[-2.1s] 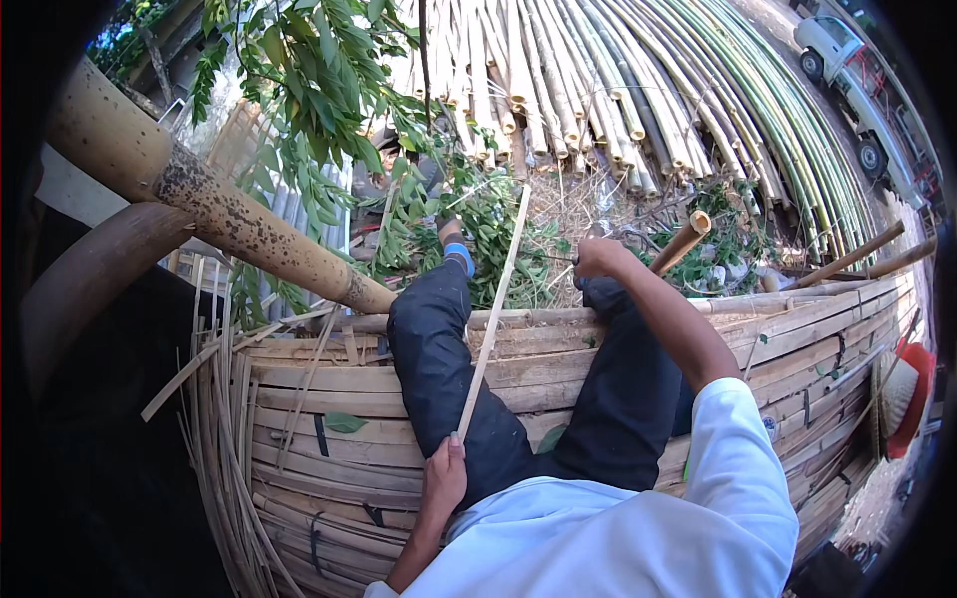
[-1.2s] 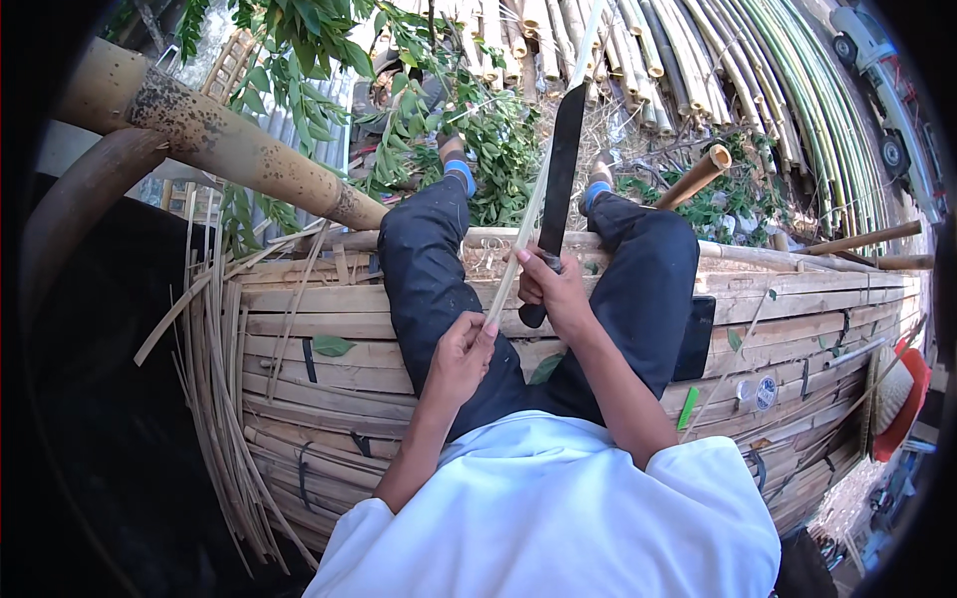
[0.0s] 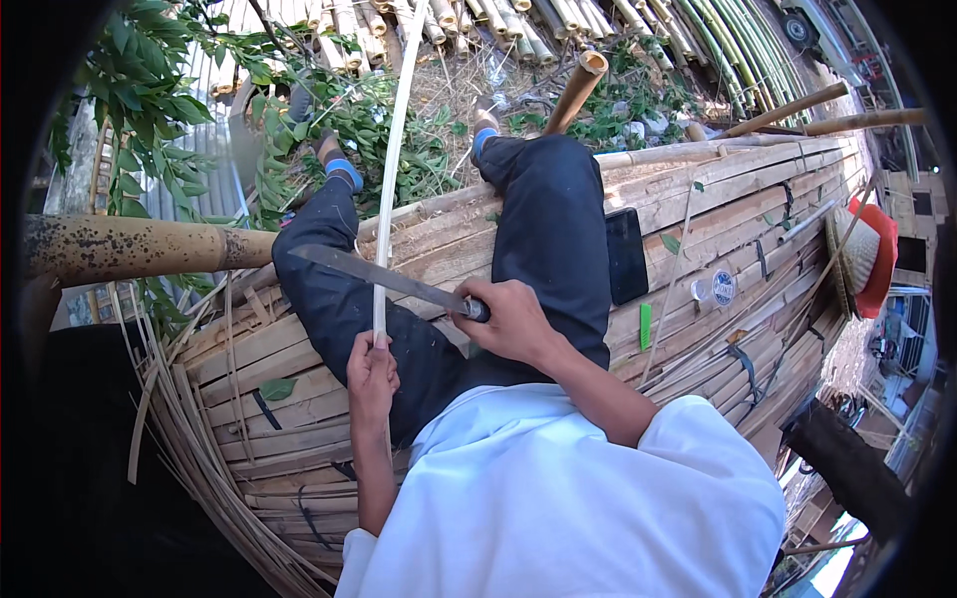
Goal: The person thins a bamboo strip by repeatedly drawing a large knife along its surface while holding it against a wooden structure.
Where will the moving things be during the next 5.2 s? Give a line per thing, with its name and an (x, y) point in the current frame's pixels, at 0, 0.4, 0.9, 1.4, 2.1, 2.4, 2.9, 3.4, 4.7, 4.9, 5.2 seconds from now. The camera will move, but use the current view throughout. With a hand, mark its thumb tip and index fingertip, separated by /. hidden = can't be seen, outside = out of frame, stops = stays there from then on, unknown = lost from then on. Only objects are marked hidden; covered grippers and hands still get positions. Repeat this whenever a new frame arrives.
thin bamboo strip: (387, 202) (386, 204) (389, 195) (395, 200) (393, 205) (396, 206) (398, 206) (398, 209) (398, 222) (396, 220) (390, 221)
large knife: (392, 280) (647, 227) (627, 240) (599, 229) (593, 233) (595, 233) (597, 231) (599, 231) (361, 299) (356, 311) (370, 288)
left hand: (379, 332)/(390, 339) (386, 324)/(389, 330) (387, 327)/(389, 332) (388, 327)/(391, 331) (389, 327)/(393, 331) (390, 326)/(393, 329) (392, 325)/(395, 329) (393, 326)/(395, 331) (385, 311)/(407, 325) (386, 308)/(406, 320) (382, 318)/(403, 334)
right hand: (458, 309)/(465, 300) (613, 272)/(641, 267) (598, 289)/(626, 282) (598, 266)/(609, 270) (595, 268)/(607, 275) (595, 270)/(607, 276) (595, 267)/(607, 275) (602, 271)/(610, 273) (435, 315)/(447, 294) (431, 315)/(440, 298) (445, 285)/(447, 268)

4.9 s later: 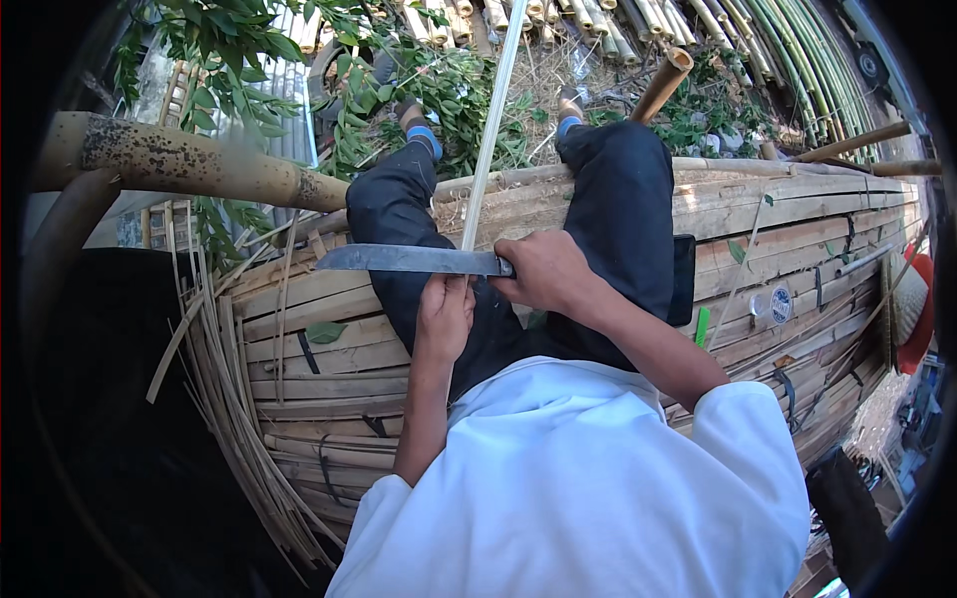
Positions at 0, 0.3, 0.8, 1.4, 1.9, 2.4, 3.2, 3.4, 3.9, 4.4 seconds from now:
thin bamboo strip: (481, 176) (475, 178) (458, 175) (435, 172) (451, 177) (481, 178) (457, 184) (451, 186) (440, 186) (442, 176)
large knife: (426, 260) (443, 241) (448, 224) (487, 130) (441, 151) (499, 157) (448, 135) (490, 99) (471, 95) (521, 29)
right hand: (500, 276)/(512, 261) (518, 250)/(522, 235) (514, 218)/(518, 203) (563, 135)/(567, 127) (518, 173)/(526, 166) (576, 159)/(576, 145) (525, 140)/(529, 131) (563, 106)/(569, 104) (553, 85)/(557, 77) (595, 41)/(606, 35)

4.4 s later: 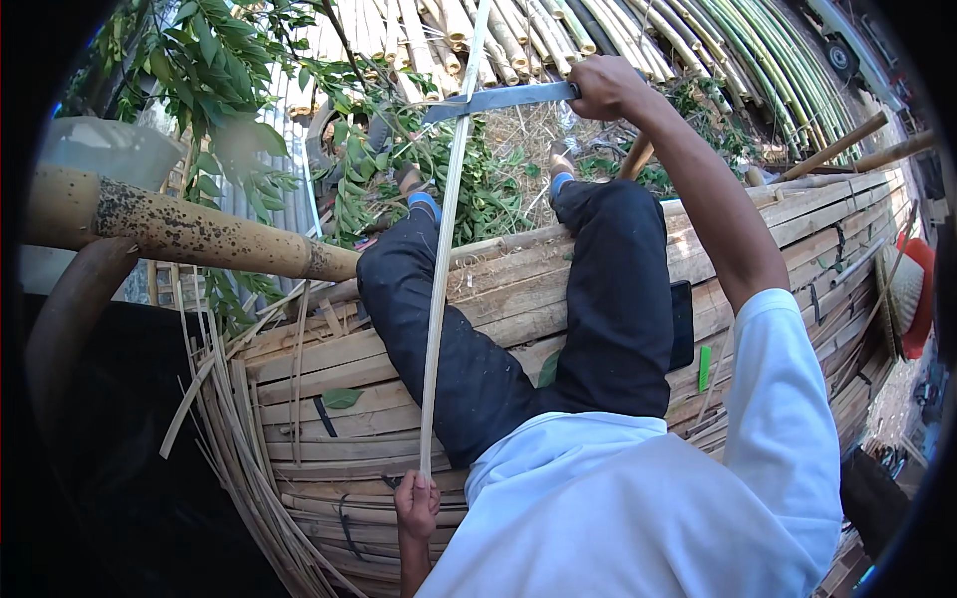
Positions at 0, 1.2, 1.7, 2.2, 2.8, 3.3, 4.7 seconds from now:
thin bamboo strip: (444, 247) (436, 236) (431, 240) (452, 236) (454, 245) (476, 250) (472, 239)
large knife: (508, 97) (452, 200) (462, 96) (475, 103) (446, 168) (446, 350) (586, 112)
left hand: (414, 474)/(429, 486) (434, 452)/(447, 464) (442, 461)/(451, 473) (439, 445)/(449, 456) (438, 387)/(452, 395) (466, 367)/(474, 376) (456, 384)/(462, 399)
right hand: (579, 103)/(588, 95) (518, 175)/(525, 166) (527, 107)/(535, 107) (478, 147)/(492, 174) (444, 237)/(456, 254) (510, 348)/(519, 323) (558, 132)/(557, 147)

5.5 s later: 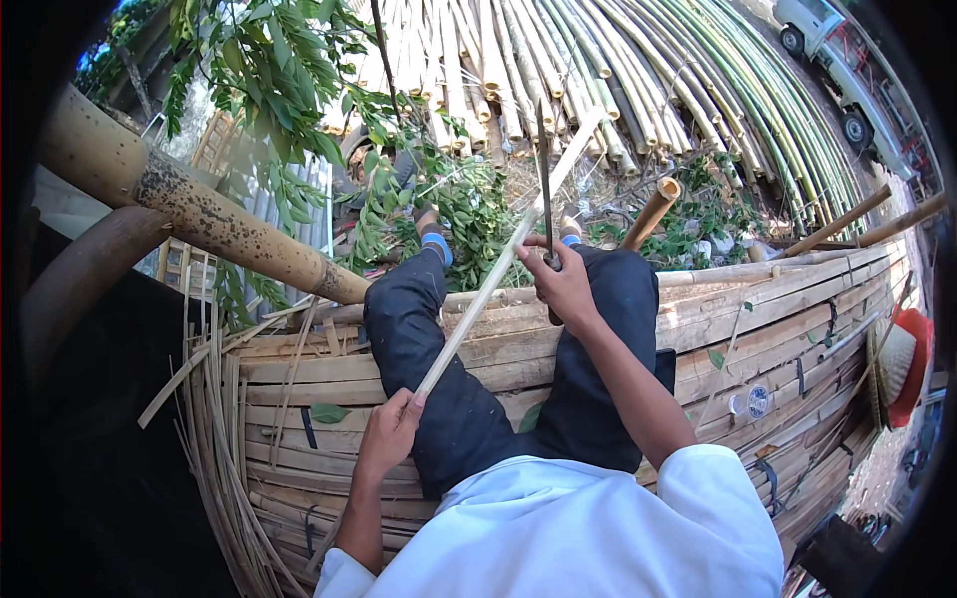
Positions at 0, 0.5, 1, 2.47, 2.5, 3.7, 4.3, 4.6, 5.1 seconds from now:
thin bamboo strip: (499, 269) (496, 297) (514, 289) (439, 339) (435, 336) (392, 302) (438, 294) (458, 289) (484, 309)
large knife: (546, 202) (535, 237) (461, 316) (498, 263) (492, 262) (580, 104) (434, 292) (433, 304) (453, 282)
left hand: (419, 390)/(412, 413) (459, 371)/(459, 394) (462, 381)/(464, 415) (393, 428)/(396, 458) (391, 427)/(395, 457) (360, 467)/(366, 492) (418, 384)/(427, 413) (430, 401)/(437, 428) (440, 421)/(442, 454)
right hand: (519, 249)/(524, 245) (495, 284)/(483, 301) (532, 322)/(540, 310) (555, 258)/(562, 249) (552, 259)/(559, 250) (604, 143)/(613, 160) (491, 311)/(500, 299) (504, 307)/(510, 295) (514, 297)/(522, 293)

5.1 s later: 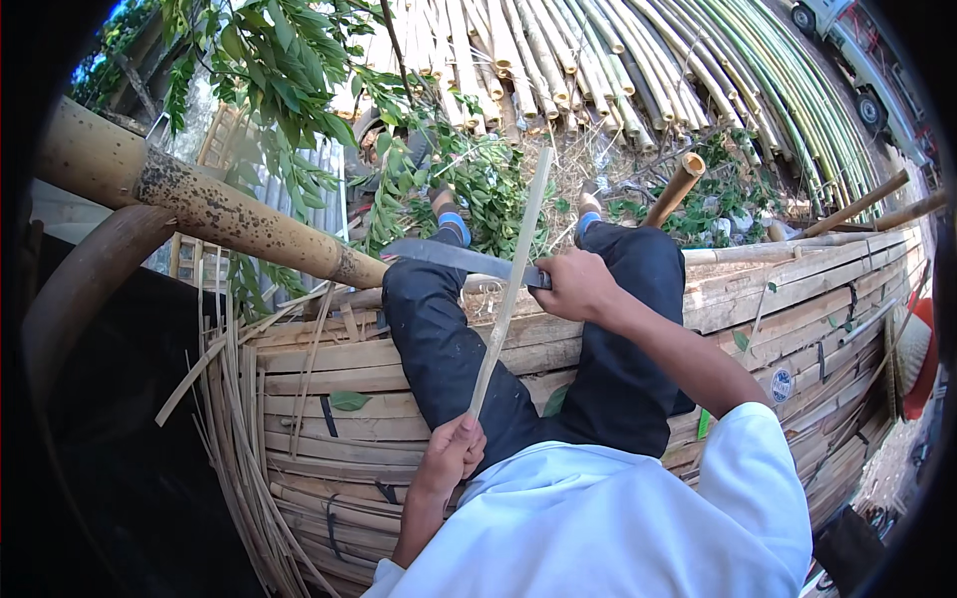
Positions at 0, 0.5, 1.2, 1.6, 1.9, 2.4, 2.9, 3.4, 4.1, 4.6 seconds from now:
thin bamboo strip: (510, 292) (492, 301) (480, 317) (484, 326) (486, 317) (483, 273) (493, 287) (490, 277) (490, 301) (509, 302)
large knife: (476, 263) (464, 313) (487, 264) (511, 194) (597, 182) (474, 286) (513, 228) (554, 174) (475, 287) (486, 303)
left hand: (466, 409)/(467, 442) (461, 379)/(468, 416) (460, 389)/(464, 426) (460, 394)/(465, 429) (460, 397)/(462, 430) (470, 366)/(468, 383) (472, 386)/(467, 403) (472, 393)/(469, 410) (478, 369)/(486, 397) (490, 384)/(496, 411)
right hand: (539, 278)/(547, 274) (540, 318)/(545, 300) (559, 277)/(568, 265) (568, 228)/(573, 222) (585, 193)/(593, 206) (537, 295)/(549, 283) (577, 244)/(586, 235) (588, 214)/(601, 214) (538, 304)/(551, 282) (545, 313)/(576, 293)

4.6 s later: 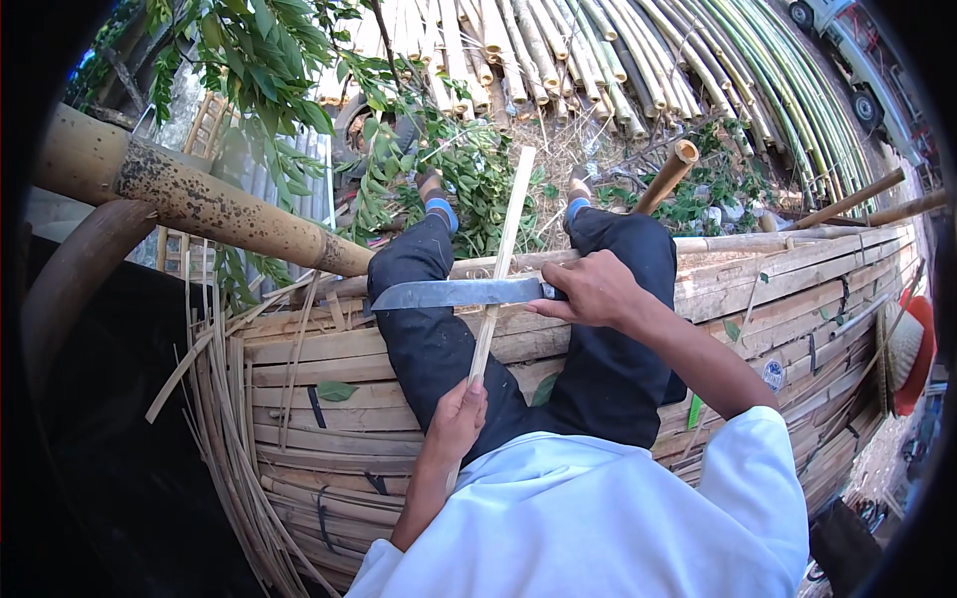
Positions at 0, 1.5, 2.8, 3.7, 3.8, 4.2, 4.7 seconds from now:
thin bamboo strip: (495, 292) (427, 304) (442, 260) (478, 285) (478, 289) (474, 288) (471, 277)
large knife: (471, 293) (587, 152) (510, 263) (477, 230) (481, 246) (486, 218) (473, 227)
left hand: (476, 376)/(483, 403) (434, 345)/(444, 369) (444, 318)/(437, 329) (469, 307)/(458, 325) (470, 316)/(460, 331) (462, 332)/(454, 350) (450, 348)/(450, 371)
right hand: (532, 303)/(564, 281) (585, 180)/(596, 210) (505, 274)/(519, 282) (514, 272)/(535, 281) (512, 276)/(539, 279) (521, 249)/(550, 251) (512, 254)/(528, 253)

